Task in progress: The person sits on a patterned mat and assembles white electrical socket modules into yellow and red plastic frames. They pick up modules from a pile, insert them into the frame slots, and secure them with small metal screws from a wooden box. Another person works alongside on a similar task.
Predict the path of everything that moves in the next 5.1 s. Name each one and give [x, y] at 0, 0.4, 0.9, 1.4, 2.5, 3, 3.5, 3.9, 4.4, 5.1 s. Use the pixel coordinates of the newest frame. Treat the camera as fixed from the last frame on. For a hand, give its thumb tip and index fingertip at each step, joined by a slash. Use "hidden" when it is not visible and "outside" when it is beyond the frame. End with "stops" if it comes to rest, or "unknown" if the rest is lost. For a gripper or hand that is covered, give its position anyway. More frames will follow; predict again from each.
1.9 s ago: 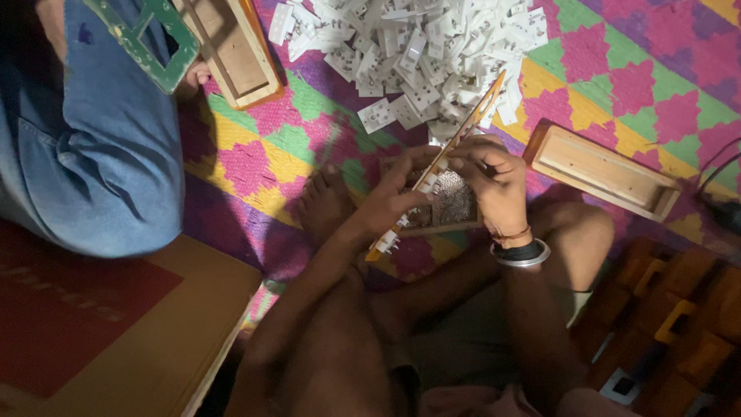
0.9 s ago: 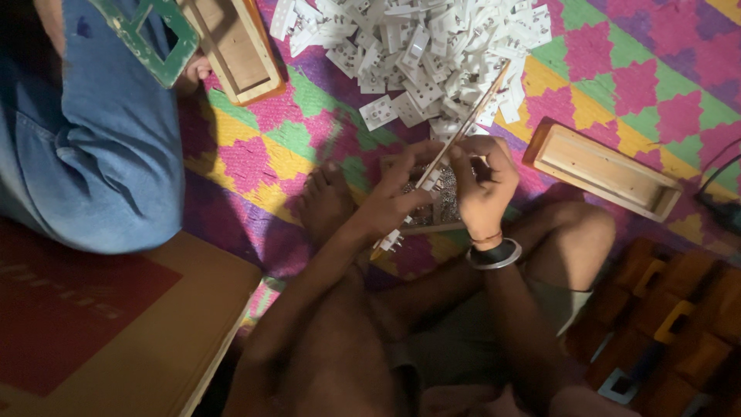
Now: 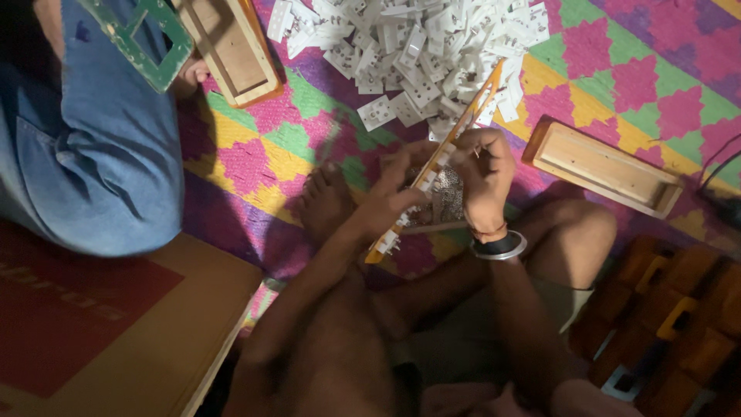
yellow plastic switchboard frame: [437, 161] [439, 161] [427, 156] [373, 155] [366, 157] [388, 166] [391, 166] [385, 171] [383, 164] [395, 165]
white switch module: hidden hidden hidden hidden [471, 129] [454, 161] [431, 154] [423, 159] [425, 150] [435, 156]
white switch module: hidden hidden hidden hidden hidden hidden hidden [506, 91] [475, 138] [465, 167]
left hand: [425, 198]/[434, 147] [425, 201]/[436, 150] [427, 196]/[406, 132] [385, 174]/[348, 128] [354, 174]/[359, 123] [382, 191]/[395, 129] [383, 194]/[387, 131] [383, 192]/[380, 137] [377, 190]/[381, 131] [384, 196]/[390, 131]
right hand: [454, 154]/[464, 147] [457, 150]/[473, 147] [479, 151]/[479, 168] [498, 115]/[509, 107] [493, 136]/[498, 115] [465, 153]/[451, 144] [434, 163]/[440, 149] [502, 102]/[517, 78] [490, 155]/[494, 148] [476, 159]/[468, 151]

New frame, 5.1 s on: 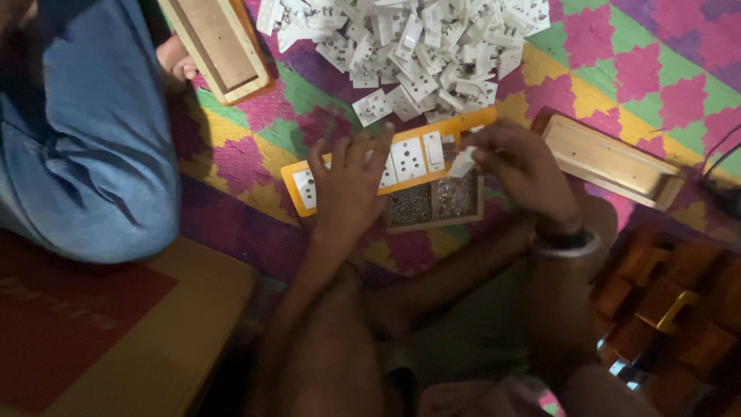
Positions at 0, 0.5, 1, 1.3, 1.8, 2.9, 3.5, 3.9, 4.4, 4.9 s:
white switch module: [433, 151] [434, 151] [422, 144] [421, 144] [421, 147] [424, 145] [422, 148] [415, 136] [419, 141] [423, 144]
white switch module: [463, 162] [448, 144] [436, 138] [436, 138] [436, 141] [438, 138] [436, 140] [430, 129] [433, 133] [437, 137]
left hand: [381, 192]/[387, 126] [383, 187]/[386, 124] [382, 172]/[371, 121] [378, 182]/[370, 125] [378, 183]/[372, 127] [386, 187]/[374, 131] [384, 191]/[372, 132] [384, 179]/[365, 126] [382, 185]/[369, 129] [380, 187]/[376, 130]
right hand: [475, 154]/[466, 146] [452, 155]/[455, 140] [414, 205]/[406, 192] [413, 206]/[417, 202] [457, 184]/[450, 189] [451, 154]/[472, 136] [446, 154]/[452, 141] [414, 209]/[411, 186] [416, 204]/[419, 197] [440, 167]/[435, 158]

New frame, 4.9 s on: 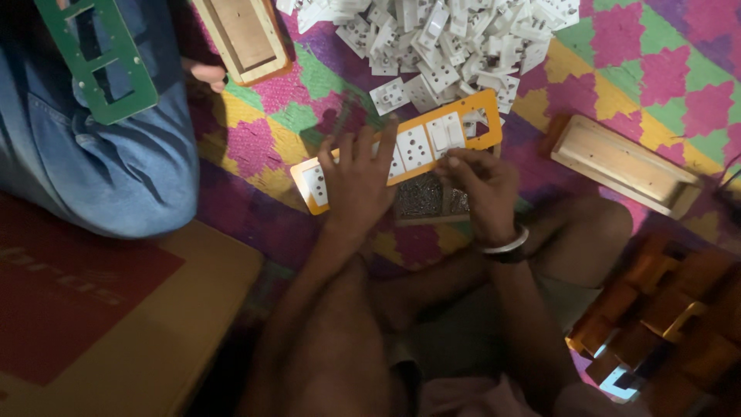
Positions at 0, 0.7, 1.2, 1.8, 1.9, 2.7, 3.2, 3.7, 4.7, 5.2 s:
yellow plastic switchboard frame: [396, 152] [398, 148] [397, 154] [393, 152] [388, 153] [369, 146] [372, 150] [394, 153] [385, 161] [371, 152]
white switch module: [438, 137] [439, 131] [434, 135] [430, 129] [429, 129] [405, 116] [412, 127] [436, 140] [434, 150] [414, 128]
white switch module: [453, 131] [454, 125] [448, 128] [445, 122] [444, 122] [418, 108] [425, 119] [451, 135] [449, 147] [428, 121]
left hand: [390, 178]/[391, 120] [396, 175]/[389, 118] [390, 185]/[384, 123] [386, 174]/[380, 120] [390, 175]/[381, 120] [375, 161]/[353, 109] [380, 164]/[362, 115] [395, 181]/[391, 124] [388, 179]/[391, 126] [379, 163]/[369, 115]
right hand: [453, 161]/[449, 152] [449, 153]/[457, 155] [446, 152]/[446, 145] [442, 149]/[445, 137] [438, 142]/[437, 135] [413, 166]/[417, 152] [408, 193]/[409, 181] [481, 159]/[477, 152] [446, 131]/[469, 104] [412, 194]/[407, 171]

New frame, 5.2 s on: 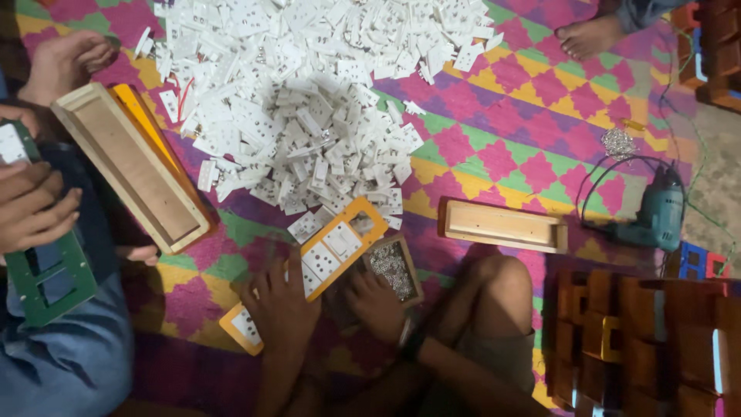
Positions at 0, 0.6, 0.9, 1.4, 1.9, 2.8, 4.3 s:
yellow plastic switchboard frame: [304, 276] [306, 276] [312, 277] [333, 267] [333, 271] [342, 257] [332, 274]
white switch module: [336, 246] [338, 247] [345, 248] [368, 243] [372, 248] [373, 236] [350, 243]
white switch module: [345, 236] [347, 237] [354, 240] [378, 236] [380, 233] [384, 228] [354, 230]
left hand: [315, 283]/[294, 246] [318, 288]/[294, 245] [322, 293]/[302, 247] [337, 288]/[325, 238] [342, 294]/[331, 239] [354, 290]/[351, 232] [317, 279]/[325, 269]
right hand: [356, 302]/[345, 283] [358, 295]/[363, 294] [361, 299]/[368, 293] [395, 238]/[392, 237] [377, 234]/[375, 228] [418, 210]/[406, 212] [389, 291]/[384, 283]

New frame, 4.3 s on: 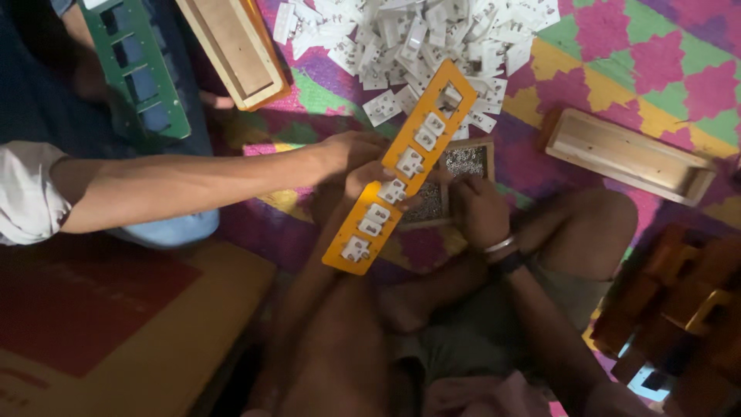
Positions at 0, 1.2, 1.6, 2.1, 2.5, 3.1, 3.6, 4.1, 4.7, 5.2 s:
yellow plastic switchboard frame: [399, 167] [407, 167] [416, 155] [421, 160] [420, 156] [416, 161] [398, 168] [410, 167] [416, 164] [416, 165]
white switch module: [426, 138] [435, 131] [441, 119] [445, 123] [443, 120] [441, 124] [421, 138] [434, 134] [442, 129] [444, 128]
white switch module: [434, 124] [443, 119] [449, 106] [453, 111] [450, 108] [448, 112] [429, 123] [442, 121] [449, 114] [452, 114]
left hand: [384, 169]/[394, 160] [383, 148]/[398, 144] [408, 168]/[424, 166] [410, 177]/[427, 177] [408, 181]/[425, 180] [400, 183]/[419, 182] [341, 132]/[361, 126] [412, 164]/[433, 165] [421, 161]/[446, 162] [421, 160]/[446, 168]
right hand: [456, 198]/[452, 189] [453, 170]/[461, 153] [464, 158]/[472, 149] [462, 168]/[475, 156] [465, 159]/[471, 153] [470, 154]/[478, 159] [461, 129]/[457, 123] [465, 130]/[459, 128] [464, 125]/[466, 122] [457, 130]/[464, 126]

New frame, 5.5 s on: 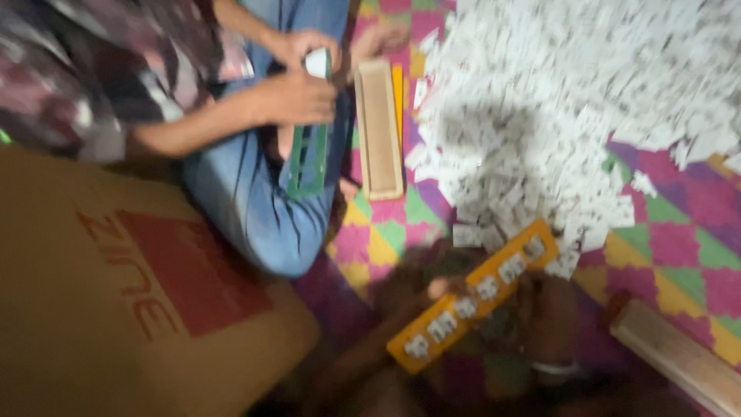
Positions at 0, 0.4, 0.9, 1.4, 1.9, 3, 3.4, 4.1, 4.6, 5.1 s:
yellow plastic switchboard frame: [472, 295] [474, 295] [478, 298] [469, 289] [463, 286] [439, 277] [440, 275] [450, 284] stops
white switch module: [506, 272] [507, 272] [512, 275] [501, 263] [494, 259] [466, 250] [465, 249] [476, 262] stops
white switch module: [516, 264] [518, 264] [522, 267] [510, 253] [502, 250] [475, 239] [474, 238] [485, 250] [489, 254] [484, 249]
left hand: [461, 283]/[483, 298] [465, 289]/[487, 303] [481, 289]/[503, 302] [477, 286]/[498, 298] [467, 284]/[488, 296] [438, 286]/[458, 296] [437, 285]/[458, 295] [449, 292]/[471, 302] [444, 292]/[469, 296] [443, 291]/[465, 299]
right hand: [522, 277]/[531, 268] [525, 278]/[530, 274] [532, 271]/[535, 281] [517, 285]/[528, 252] [503, 297]/[516, 266] [491, 311]/[496, 287] [484, 330]/[483, 317] [505, 282]/[499, 282] [501, 276]/[498, 275] [495, 272]/[500, 269]

